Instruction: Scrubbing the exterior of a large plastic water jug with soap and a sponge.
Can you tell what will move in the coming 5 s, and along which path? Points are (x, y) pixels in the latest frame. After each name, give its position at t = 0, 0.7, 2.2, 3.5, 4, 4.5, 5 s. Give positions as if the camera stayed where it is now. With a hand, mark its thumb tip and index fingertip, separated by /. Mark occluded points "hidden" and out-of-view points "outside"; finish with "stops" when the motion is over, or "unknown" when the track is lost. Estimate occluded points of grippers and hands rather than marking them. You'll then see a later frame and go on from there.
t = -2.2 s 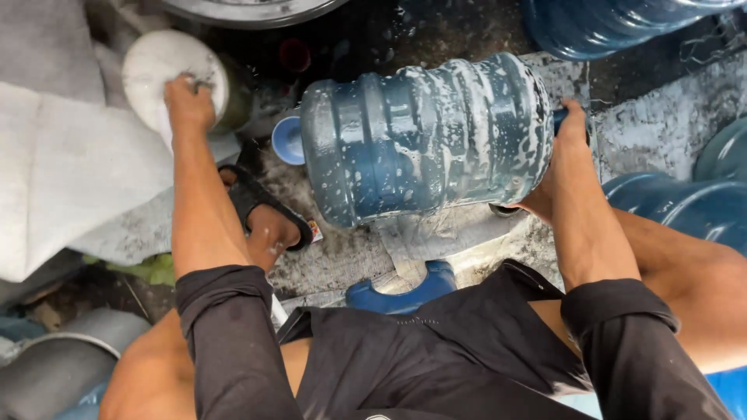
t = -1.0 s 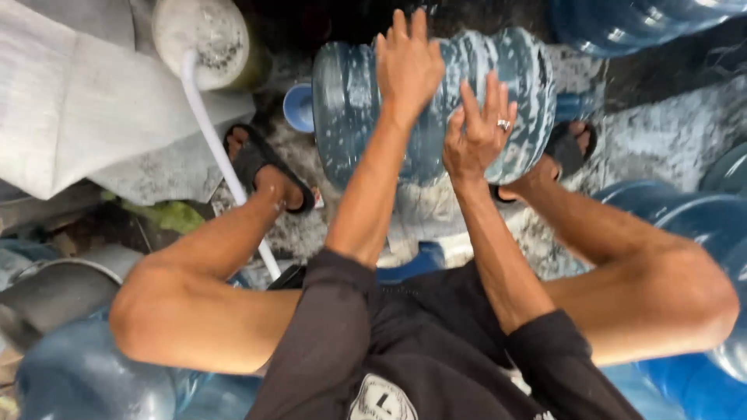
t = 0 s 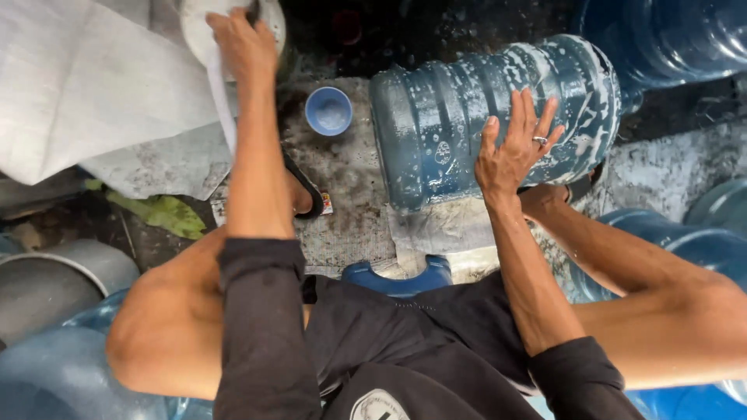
large blue plastic water jug: (495, 123) (501, 125) (507, 141) (496, 165) (491, 147) (498, 141) (495, 151)
small dark scrub brush: (251, 14) (423, 187) (427, 75) hidden hidden (475, 184) (432, 197)
left hand: (265, 27)/(242, 14) (427, 180)/(424, 157) (448, 96)/(452, 75) (504, 144)/(527, 121) (536, 136)/(528, 148) (460, 192)/(473, 181) (429, 200)/(434, 181)
right hand: (492, 118)/(514, 92) (487, 106)/(494, 80) (504, 149)/(501, 128) (573, 109)/(598, 95) (568, 82)/(587, 69) (557, 81)/(578, 71) (561, 71)/(585, 62)

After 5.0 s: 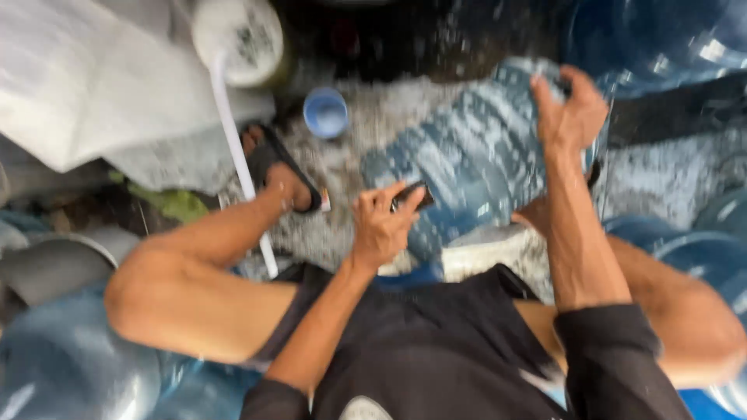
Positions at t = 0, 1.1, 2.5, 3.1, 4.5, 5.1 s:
large blue plastic water jug: (481, 157) (478, 159) (480, 153) (486, 151) (491, 144) (485, 147)
small dark scrub brush: (411, 197) (360, 159) (366, 142) (401, 182) (405, 157) (369, 122)
left hand: (410, 200)/(412, 181) (366, 158)/(350, 141) (378, 153)/(370, 132) (407, 175)/(401, 147) (408, 162)/(403, 131) (383, 127)/(365, 107)
right hand: (540, 80)/(564, 72) (428, 178)/(422, 161) (433, 189)/(429, 173) (433, 191)/(427, 173) (441, 200)/(428, 182) (427, 165)/(417, 150)

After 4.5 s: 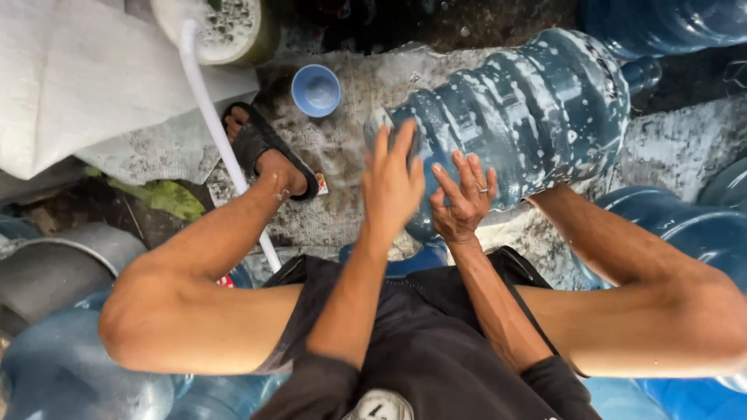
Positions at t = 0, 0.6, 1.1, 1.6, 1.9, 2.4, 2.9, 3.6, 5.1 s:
large blue plastic water jug: (504, 126) (497, 131) (493, 98) (491, 71) (497, 72) (496, 101) (496, 115) (499, 118) (494, 89)
small dark scrub brush: (409, 142) (367, 104) (381, 162) (384, 140) (364, 33) (362, 110) (379, 113) (394, 127) (365, 102)
left hand: (412, 148)/(406, 113) (384, 111)/(362, 86) (403, 156)/(378, 125) (408, 131)/(379, 95) (387, 63)/(349, 18) (390, 108)/(348, 64) (399, 109)/(369, 69) (414, 136)/(418, 97) (394, 102)/(357, 62)
right hand: (448, 188)/(435, 170) (433, 150)/(421, 135) (421, 75)/(410, 60) (442, 81)/(452, 45) (442, 83)/(454, 48) (441, 128)/(455, 102) (471, 90)/(480, 61) (478, 108)/(482, 81) (472, 74)/(489, 41)

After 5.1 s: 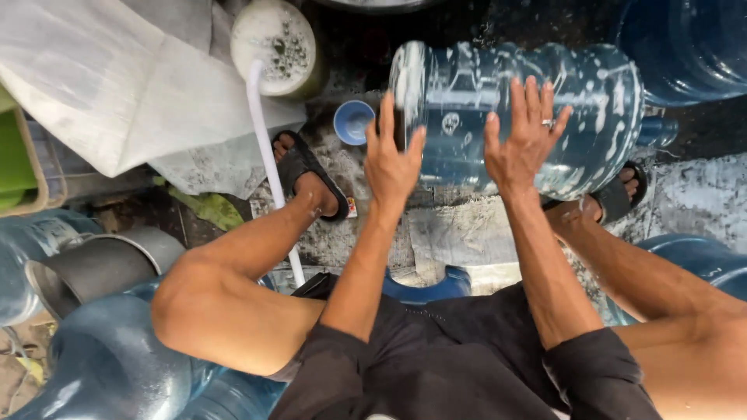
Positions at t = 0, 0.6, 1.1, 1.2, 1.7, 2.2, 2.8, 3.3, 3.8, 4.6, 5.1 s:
large blue plastic water jug: (517, 119) (527, 101) (514, 110) (517, 94) (510, 117) (497, 111) (504, 136) (519, 162) (519, 161) (529, 150) (535, 151)
small dark scrub brush: (396, 126) (407, 51) (416, 65) (413, 125) (406, 170) (397, 89) (351, 132) (360, 163) (371, 148) (360, 152) (369, 161)
left hand: (422, 128)/(390, 92) (424, 75)/(403, 37) (430, 76)/(417, 33) (428, 132)/(424, 98) (424, 163)/(409, 138) (418, 98)/(386, 54) (378, 135)/(338, 106) (381, 164)/(354, 131) (383, 151)/(369, 122) (380, 166)/(356, 138) (372, 173)/(355, 150)
right hand: (496, 105)/(513, 77) (500, 83)/(510, 56) (499, 91)/(510, 60) (499, 92)/(511, 60) (496, 107)/(508, 76) (654, 120)/(652, 132) (652, 132)/(625, 121) (706, 139)/(709, 143) (702, 131)/(714, 132) (719, 148)/(715, 152) (710, 163)/(699, 165)

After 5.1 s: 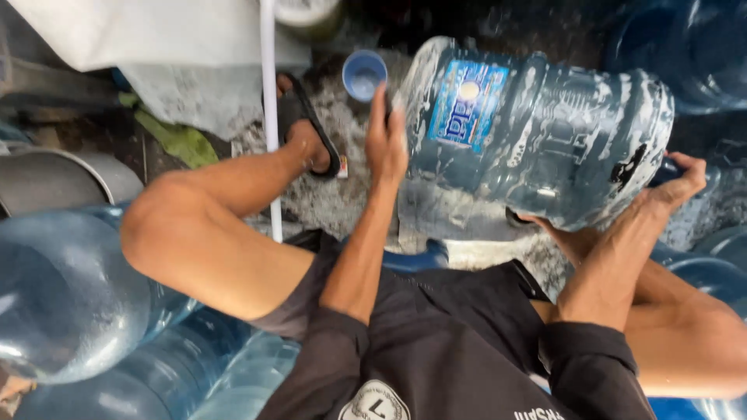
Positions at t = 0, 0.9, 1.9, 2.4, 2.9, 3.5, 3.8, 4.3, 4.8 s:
large blue plastic water jug: (535, 138) (524, 134) (504, 136) (513, 132) (515, 130) (521, 135) (524, 134) (524, 127) (517, 137)
small dark scrub brush: (389, 107) (358, 117) (514, 114) (447, 105) (377, 82) (365, 116) (454, 90) (490, 152) (495, 142)
left hand: (391, 120)/(376, 95) (358, 95)/(336, 88) (501, 139)/(525, 100) (438, 119)/(436, 86) (382, 86)/(363, 64) (369, 113)/(353, 98) (455, 113)/(448, 77) (499, 157)/(495, 117) (511, 156)/(516, 116)
right hand: (686, 164)/(676, 166) (674, 169)/(666, 177) (681, 175)/(674, 181) (674, 194)/(660, 201) (660, 197)/(649, 204) (697, 208)/(704, 197) (729, 178)/(733, 172) (721, 161)/(728, 153) (693, 183)/(706, 172)

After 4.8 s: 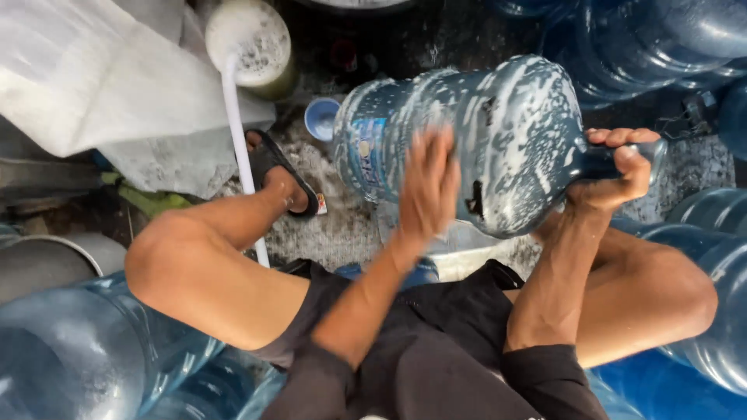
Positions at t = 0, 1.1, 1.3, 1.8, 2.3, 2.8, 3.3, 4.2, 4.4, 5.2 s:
large blue plastic water jug: (465, 142) (454, 166) (459, 145) (469, 129) (462, 146) (467, 131) (459, 146) (449, 158) (441, 164) (454, 142)
small dark scrub brush: (441, 149) (430, 127) (428, 152) (433, 125) (473, 160) (480, 136) (475, 122) (450, 93) (438, 86) (435, 109)
left hand: (457, 158)/(453, 123) (440, 139)/(438, 97) (441, 162)/(432, 127) (443, 150)/(430, 115) (458, 151)/(434, 112) (458, 129)/(472, 109) (460, 121)/(463, 86) (450, 89)/(452, 66) (449, 90)/(457, 72) (449, 134)/(444, 94)
right hand: (621, 152)/(630, 141) (604, 164)/(611, 142) (613, 151)/(620, 139) (625, 140)/(628, 150) (623, 153)/(624, 162) (624, 161)/(618, 167) (608, 187)/(597, 188) (588, 192)/(587, 187) (581, 196)/(591, 186) (616, 178)/(595, 178)

